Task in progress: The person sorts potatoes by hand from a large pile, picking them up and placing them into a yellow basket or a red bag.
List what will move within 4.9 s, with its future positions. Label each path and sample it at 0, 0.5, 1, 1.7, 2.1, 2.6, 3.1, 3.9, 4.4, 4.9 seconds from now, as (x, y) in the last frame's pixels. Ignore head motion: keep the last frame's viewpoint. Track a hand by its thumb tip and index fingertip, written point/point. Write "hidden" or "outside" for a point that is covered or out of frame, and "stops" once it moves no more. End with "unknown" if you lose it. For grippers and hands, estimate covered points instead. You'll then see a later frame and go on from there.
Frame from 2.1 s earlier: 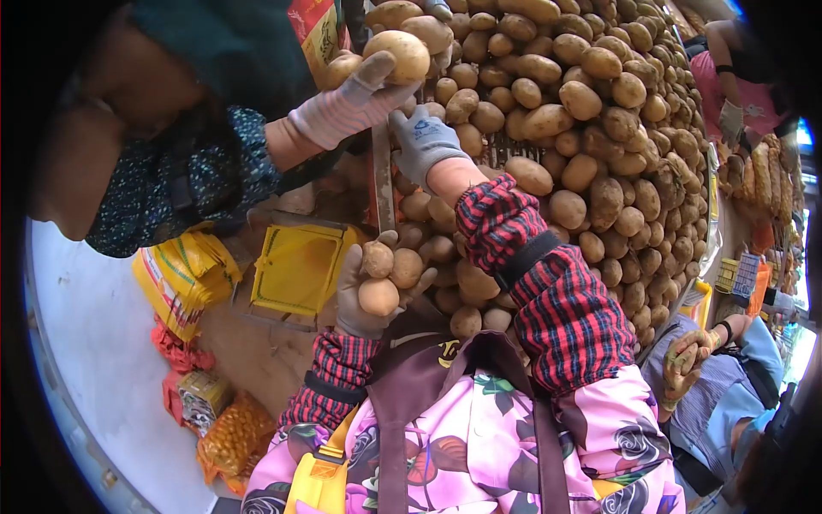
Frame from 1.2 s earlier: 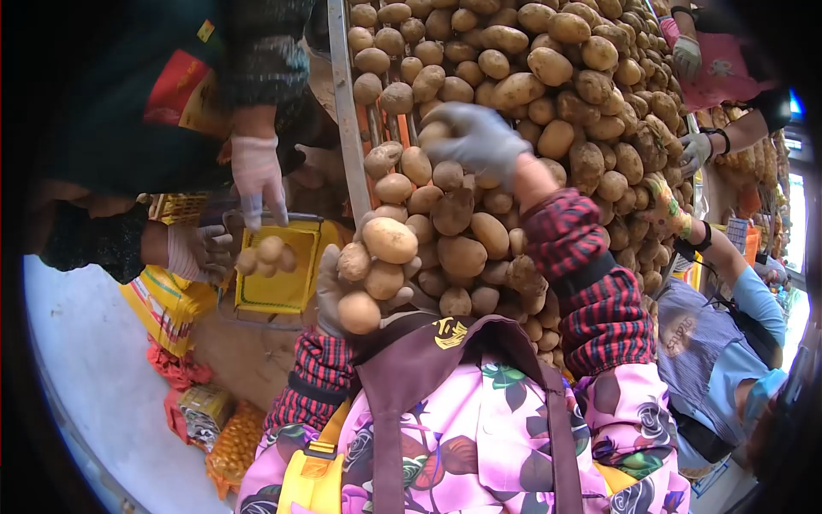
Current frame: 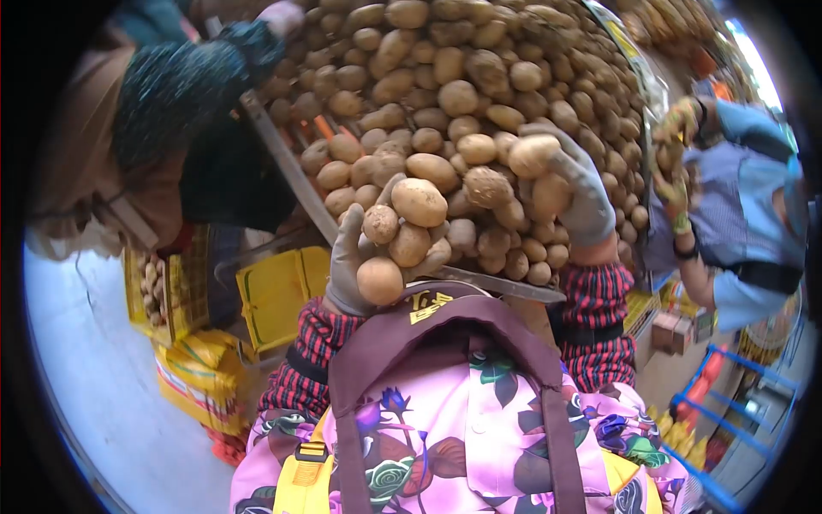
handful of small potatoes: (390, 251) (534, 336) hidden hidden hidden hidden hidden hidden hidden hidden
pale oval potato: (419, 202) (562, 337) hidden hidden hidden hidden hidden hidden hidden hidden
pair of small potatoes: (541, 173) (538, 384) hidden hidden hidden hidden hidden hidden hidden hidden
rough scuffed potato: hidden hidden hidden (438, 167) (486, 182) (570, 173) hidden hidden hidden hidden
brown oblong potato: hidden hidden hidden (505, 151) (549, 159) (596, 255) hidden hidden hidden hidden
dirt-patched oval potato: hidden hidden hidden hidden hidden hidden hidden (557, 163) (525, 148) (521, 174)
left hand: (347, 201)/(407, 183) (562, 302)/(562, 317) (571, 345)/(565, 343) (428, 136)/(447, 136) (474, 145)/(500, 156) (565, 210)/(557, 202) (562, 217)/(571, 192) (536, 146)/(563, 155) (547, 169)/(519, 137) (522, 195)/(521, 140)
right hand: (555, 154)/(523, 136) (554, 372)/(544, 364) (530, 397)/(524, 390) (500, 164)/(511, 134) (542, 171)/(551, 146) (601, 253)/(597, 240) (595, 220)/(600, 210) (562, 191)/(561, 141) (546, 148)/(533, 146) (525, 162)/(522, 157)

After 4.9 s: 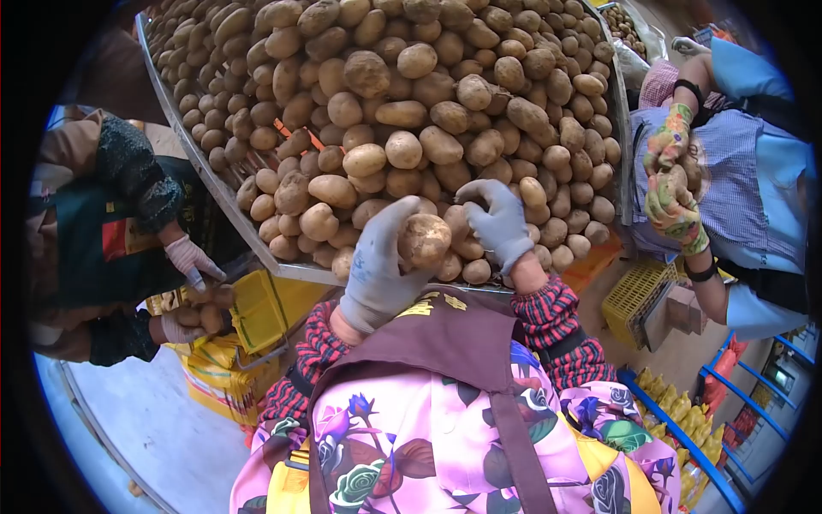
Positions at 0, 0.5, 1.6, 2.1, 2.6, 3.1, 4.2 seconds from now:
dirt-patched oval potato: (424, 240) (398, 233) (361, 246) (319, 295) (272, 318) (277, 403) (271, 406)
round tan potato: (441, 145) (441, 145) (376, 208) (328, 249) (269, 283) (269, 387) (265, 394)
long dusty potato: hidden hidden (490, 160) (346, 259) (275, 285) (268, 375) (260, 383)
long pale potato: hidden hidden hidden (404, 146) (315, 223) (242, 310) (248, 322)
left hand: (434, 260)/(416, 202) (414, 253)/(401, 202) (333, 196)/(382, 181) (285, 252)/(327, 230) (239, 305)/(262, 271) (252, 401)/(256, 373) (250, 410)/(249, 385)
right hand: (461, 203)/(462, 194) (451, 164)/(446, 145) (512, 131)/(484, 122) (407, 154)/(404, 126) (305, 201)/(298, 201) (225, 297)/(232, 299) (232, 316)/(242, 308)

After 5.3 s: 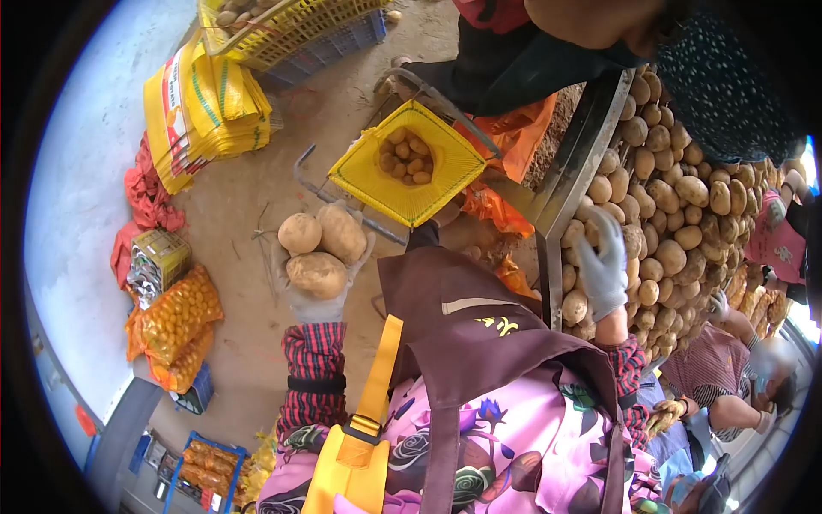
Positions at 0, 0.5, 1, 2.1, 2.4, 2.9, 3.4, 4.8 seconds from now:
dirt-patched oval potato: (316, 274) (331, 235) hidden hidden hidden hidden hidden hidden
round tan potato: (299, 233) (323, 190) hidden hidden hidden hidden hidden hidden
long dusty potato: (340, 231) (363, 199) hidden hidden hidden hidden hidden hidden
large pale blemished potato: hidden hidden (626, 281) (634, 305) (633, 317) (361, 277) hidden hidden
smooth yellow oblong potato: hidden hidden (646, 279) (626, 258) (661, 312) (621, 329) (614, 315) (569, 279)
left hand: (275, 236)/(319, 208) (294, 193)/(339, 171) (439, 180)/(457, 182) (641, 276)/(650, 271) (640, 271)/(653, 288) (335, 247)/(363, 249) (263, 173)/(295, 141) (584, 242)/(598, 251)
right hand: (578, 229)/(585, 205) (562, 241)/(579, 205) (577, 274)/(588, 259) (620, 277)/(636, 257) (675, 321)/(676, 290) (638, 329)/(629, 304) (633, 312)/(623, 288) (630, 236)/(656, 214)

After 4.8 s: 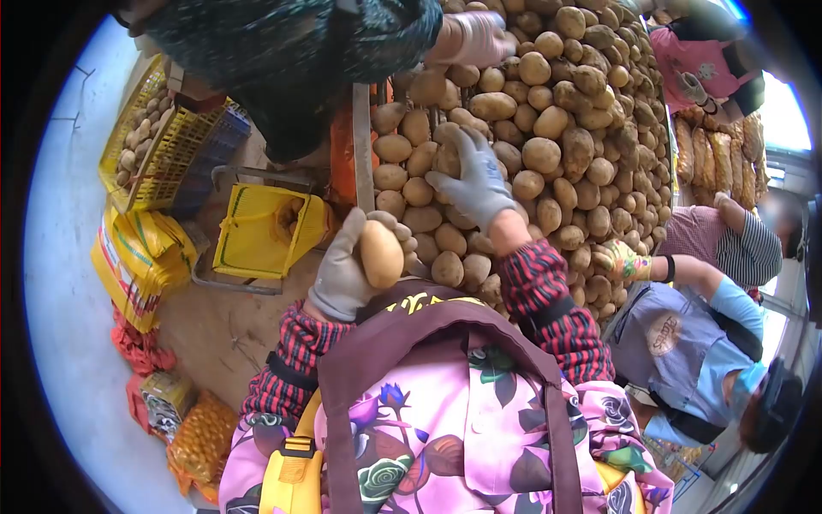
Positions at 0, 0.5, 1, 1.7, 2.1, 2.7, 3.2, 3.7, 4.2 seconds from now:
smooth yellow oblong potato: (380, 253) (453, 261) (452, 275) (460, 282) (456, 282) (463, 286) (468, 290) (446, 267) (455, 295)
mud-caked potato: (447, 161) (500, 216) (488, 224) (480, 235) (482, 229) (489, 245) (496, 239) (494, 241) (498, 257)
left hand: (356, 212)/(391, 208) (488, 203)/(503, 203) (503, 240)/(499, 207) (490, 260)/(486, 207) (491, 252)/(481, 208) (491, 266)/(493, 216) (500, 261)/(499, 218) (465, 210)/(497, 220) (494, 238)/(505, 238)
right hand: (443, 168)/(456, 126) (510, 230)/(503, 164) (523, 208)/(513, 183) (493, 213)/(490, 208) (538, 228)/(532, 221) (507, 220)/(507, 215) (528, 219)/(515, 209) (519, 211)/(491, 202) (524, 217)/(511, 201)

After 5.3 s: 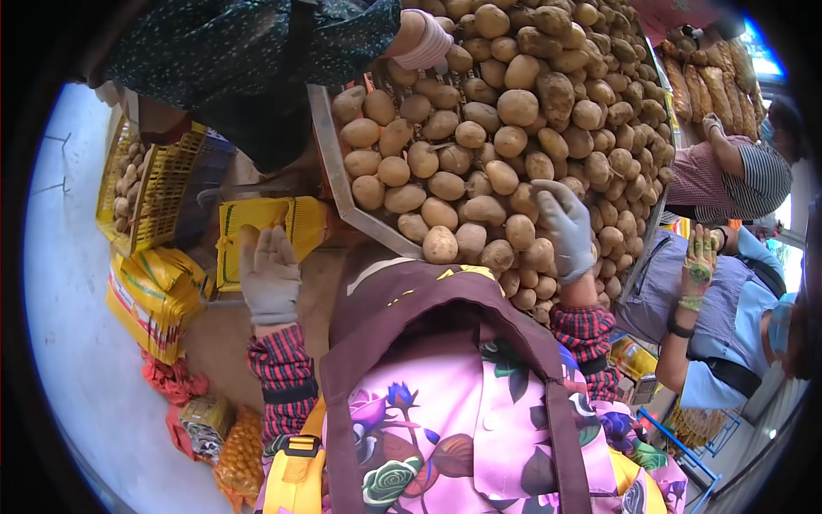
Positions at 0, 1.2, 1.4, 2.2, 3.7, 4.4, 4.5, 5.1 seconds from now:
large pale oval potato: hidden (429, 183) (431, 184) (421, 218) hidden hidden hidden hidden
round tan potato: hidden (506, 137) (509, 143) (433, 163) hidden hidden hidden hidden
large muddy potato: (556, 98) (556, 98) (556, 98) (539, 148) (411, 221) (424, 208) (415, 196) (402, 217)
left hand: (246, 245)/(266, 229) (408, 136)/(430, 144) (410, 138)/(438, 141) (396, 151)/(450, 155) (354, 211)/(352, 191) (368, 180)/(434, 211) (379, 168)/(440, 197) (388, 170)/(427, 176)
right hand: (542, 193)/(533, 184) (498, 153)/(494, 125) (502, 149)/(501, 124) (559, 160)/(542, 113) (387, 236)/(400, 176) (453, 142)/(429, 153) (435, 165)/(425, 134) (539, 185)/(547, 174)

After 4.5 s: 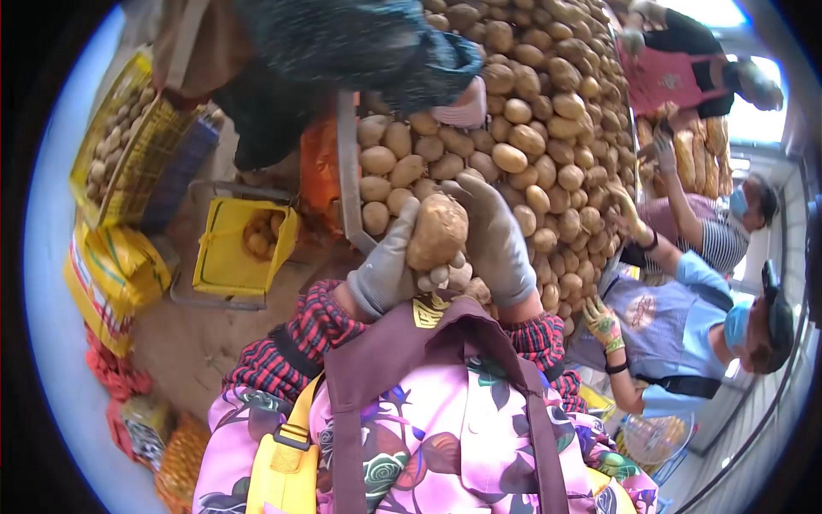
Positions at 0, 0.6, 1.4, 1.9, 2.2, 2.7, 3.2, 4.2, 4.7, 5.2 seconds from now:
large muddy potato: (437, 233) (422, 249) (419, 263) (362, 268) (263, 276) hidden hidden hidden hidden hidden
smooth golden potato: hidden hidden (550, 267) (486, 274) (487, 274) (517, 270) (477, 280) (371, 320) (332, 321) (311, 326)
plump tan potato: hidden hidden hidden hidden hidden hidden (332, 237) (369, 278) (324, 272) (303, 280)
left hand: (413, 202)/(463, 238) (416, 205)/(447, 216) (415, 217)/(445, 228) (335, 228)/(377, 231) (230, 263)/(264, 247) (351, 253)/(376, 242) (330, 214)/(335, 165) (349, 263)/(393, 273) (292, 266)/(345, 255) (280, 282)/(316, 249)
right hand: (472, 212)/(460, 180) (527, 235)/(534, 226) (557, 262)/(557, 248) (474, 287)/(487, 261) (475, 287)/(488, 261) (520, 284)/(496, 242) (495, 301)/(457, 253) (363, 289)/(350, 249) (314, 296)/(300, 246) (393, 260)/(382, 217)

